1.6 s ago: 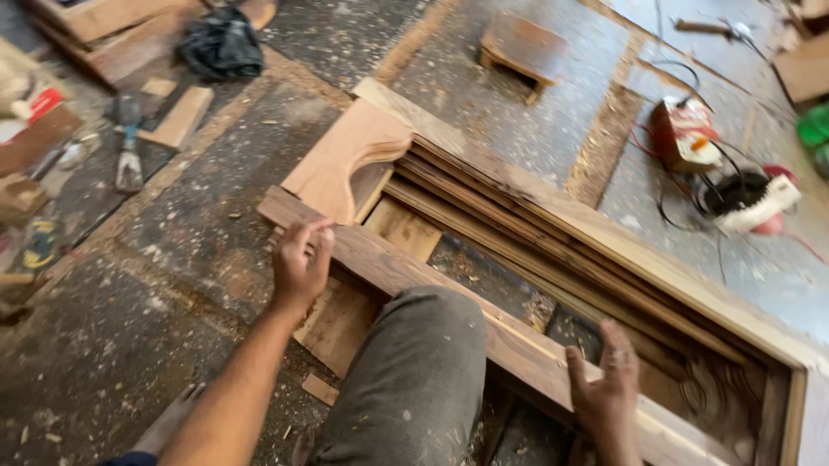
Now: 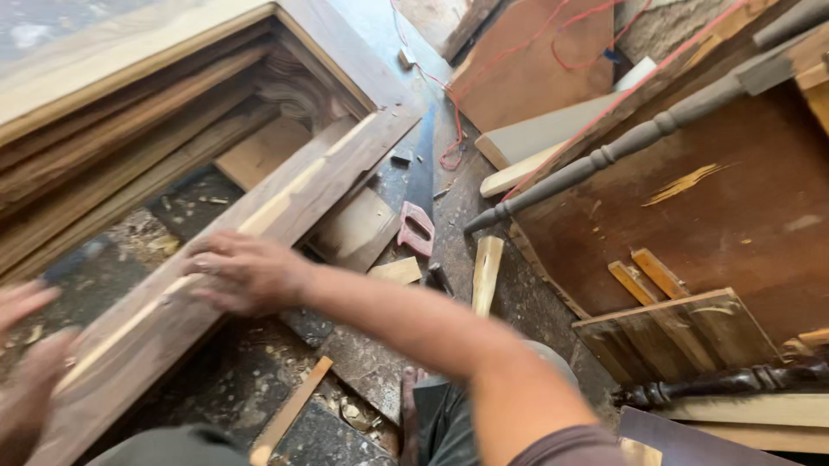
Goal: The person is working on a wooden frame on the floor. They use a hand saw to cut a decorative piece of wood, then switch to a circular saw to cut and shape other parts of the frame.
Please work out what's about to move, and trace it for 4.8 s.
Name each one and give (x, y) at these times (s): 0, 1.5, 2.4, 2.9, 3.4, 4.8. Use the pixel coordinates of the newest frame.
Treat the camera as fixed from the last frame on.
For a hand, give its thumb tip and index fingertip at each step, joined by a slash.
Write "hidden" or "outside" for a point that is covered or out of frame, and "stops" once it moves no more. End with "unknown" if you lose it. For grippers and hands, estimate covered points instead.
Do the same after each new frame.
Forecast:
hand saw with red handle: (420, 185) (413, 182) (349, 116) (344, 106) (358, 76) (373, 102)
small pencil: (442, 193) (442, 193) (428, 208) (422, 215) hidden (407, 138)
left hand: (110, 359)/(113, 332) (333, 219)/(296, 173) (297, 57)/(274, 18) (297, 63)/(263, 14) (290, 67)/(234, 8) (276, 76)/(233, 13)
right hand: (202, 292)/(186, 268) (395, 252)/(388, 225) (440, 162)/(428, 162) (425, 215)/(423, 208) (376, 146)/(382, 116) (397, 171)/(385, 149)

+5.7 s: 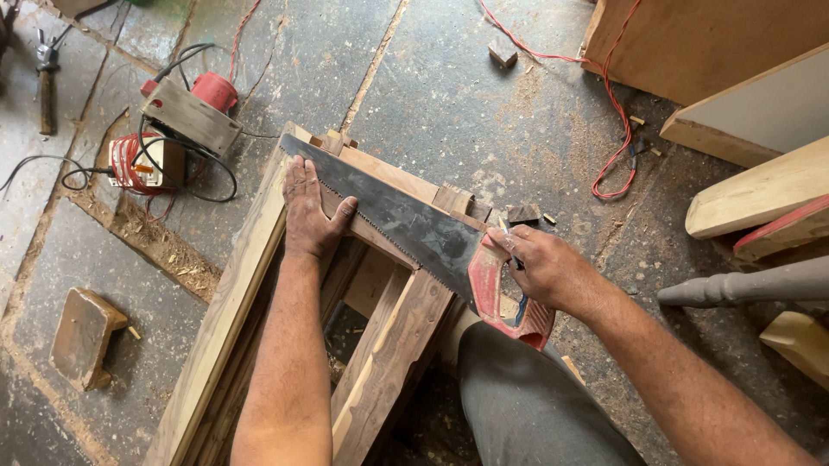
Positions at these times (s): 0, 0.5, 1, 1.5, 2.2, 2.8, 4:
hand saw with red handle: (422, 234) (421, 232) (421, 235) (423, 233) (439, 225) (432, 221) (441, 230)
small pencil: (509, 241) (510, 240) (512, 244) (515, 246) (315, 118) (315, 126) (478, 211)
left hand: (356, 199)/(305, 160) (356, 199)/(307, 160) (359, 200)/(308, 160) (360, 199)/(308, 161) (378, 193)/(324, 151) (382, 197)/(336, 151) (382, 205)/(326, 159)
right hand: (507, 267)/(489, 232) (510, 266)/(491, 233) (510, 267)/(492, 235) (515, 266)/(494, 233) (312, 120)/(307, 111) (331, 128)/(326, 128) (475, 220)/(471, 206)

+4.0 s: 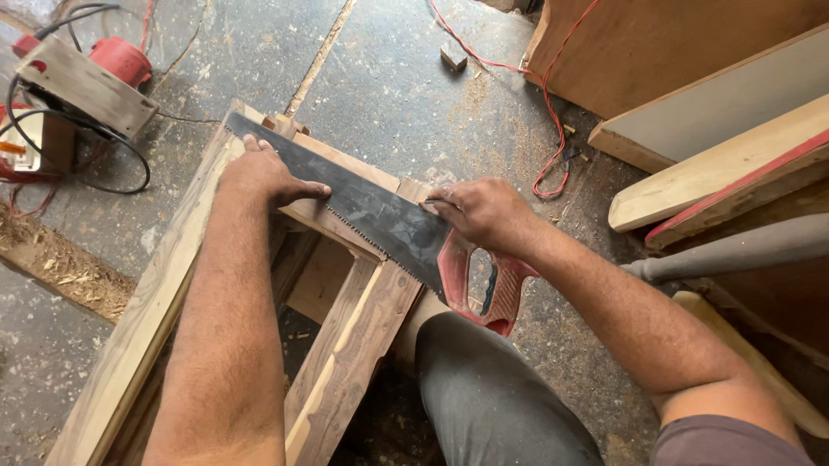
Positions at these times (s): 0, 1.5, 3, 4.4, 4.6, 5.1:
hand saw with red handle: (391, 225) outside outside outside stops
small pencil: (435, 202) hidden outside outside outside outside
left hand: (331, 197)/(265, 147) outside outside outside outside outside
right hand: (433, 210)/(427, 197) outside outside outside outside outside

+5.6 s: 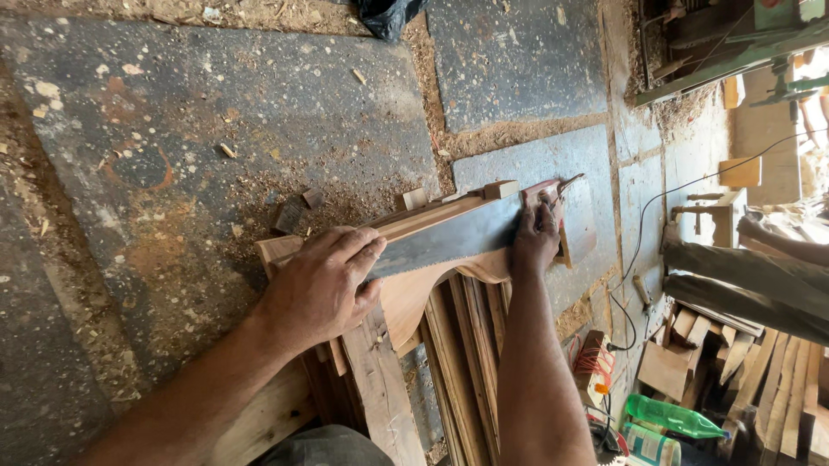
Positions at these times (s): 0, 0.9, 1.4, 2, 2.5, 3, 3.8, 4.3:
hand saw with red handle: (462, 234) (463, 234) (465, 233) (457, 234) (454, 231) (459, 231) (456, 218) (455, 220)
small pencil: (552, 198) (550, 197) (550, 199) (549, 204) (542, 203) (488, 207) (488, 227) hidden
left hand: (379, 285)/(374, 241) (371, 281)/(368, 243) (372, 280)/(366, 243) (370, 280)/(367, 243) (363, 275)/(362, 238) (362, 275)/(360, 238) (444, 242)/(448, 221) (444, 237)/(432, 239)
right hand: (529, 210)/(542, 204) (527, 210)/(539, 205) (527, 209)/(538, 204) (491, 213)/(541, 198) (485, 211)/(537, 197) (446, 226)/(483, 216) (481, 224)/(488, 201) (496, 176)/(498, 181)

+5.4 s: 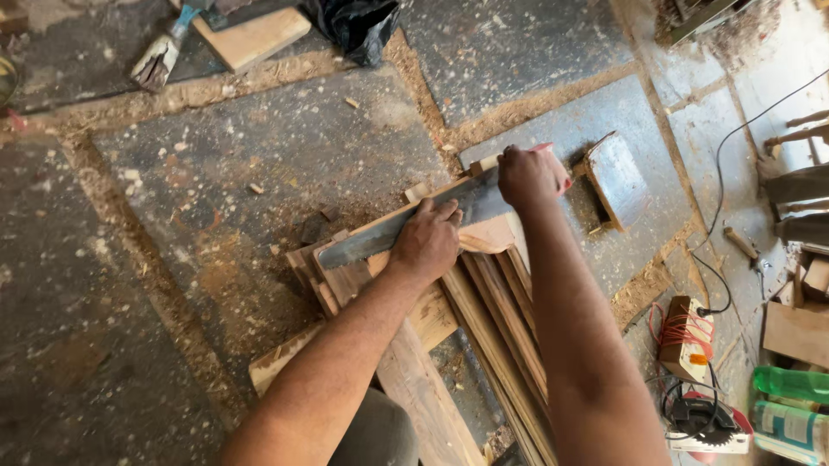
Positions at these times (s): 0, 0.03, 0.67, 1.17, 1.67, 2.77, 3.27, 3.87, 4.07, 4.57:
hand saw with red handle: (459, 207) (458, 207) (461, 200) (459, 199) (483, 191) (495, 200) (472, 184) (606, 375) outside outside
small pencil: hidden hidden (346, 230) (375, 206) (397, 196) (486, 447) (483, 439) outside outside outside
left hand: (457, 226)/(449, 230) (457, 226)/(451, 231) (414, 204)/(438, 197) (406, 203)/(417, 189) (467, 228)/(469, 216) (430, 211)/(433, 157) (419, 190)/(410, 153) (486, 264)/(471, 255) (514, 406)/(500, 393) outside
right hand: (503, 157)/(512, 163) (501, 159)/(511, 164) (354, 234)/(344, 226) (373, 217)/(367, 212) (402, 201)/(397, 195) (472, 460)/(475, 448) (470, 455)/(472, 441) outside/(524, 462) outside outside

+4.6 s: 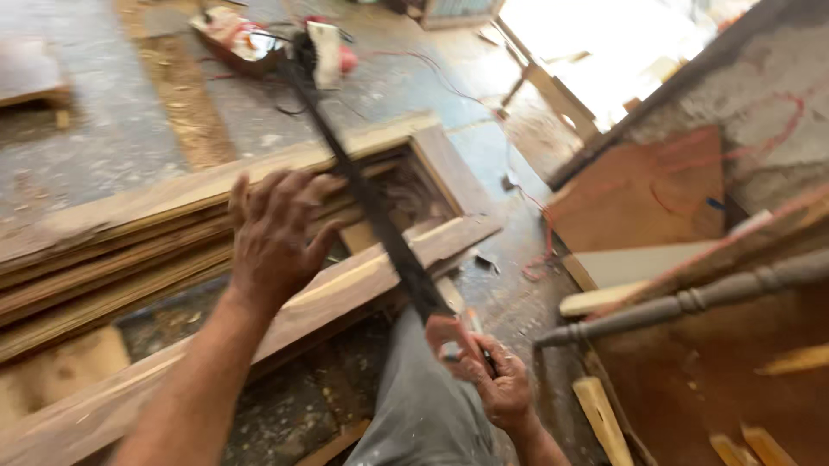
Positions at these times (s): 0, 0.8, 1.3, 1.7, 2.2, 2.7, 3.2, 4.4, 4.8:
hand saw with red handle: (386, 233) (504, 334) (490, 275) hidden hidden hidden (495, 325) stops
small pencil: (481, 344) (540, 391) (437, 311) (341, 236) (351, 252) (361, 268) (349, 262) hidden hidden
left hand: (331, 233)/(318, 198) (356, 318)/(333, 273) (360, 307)/(337, 264) (359, 294)/(334, 246) (91, 367)/(61, 371) (144, 397)/(114, 400) (153, 396)/(121, 399) outside (255, 384)/(216, 395)
right hand: (466, 360)/(464, 336) (522, 383)/(526, 379) (475, 271)/(471, 261) (338, 248)/(340, 239) (337, 262)/(355, 260) (361, 284)/(363, 277) (343, 284)/(346, 270) unknown

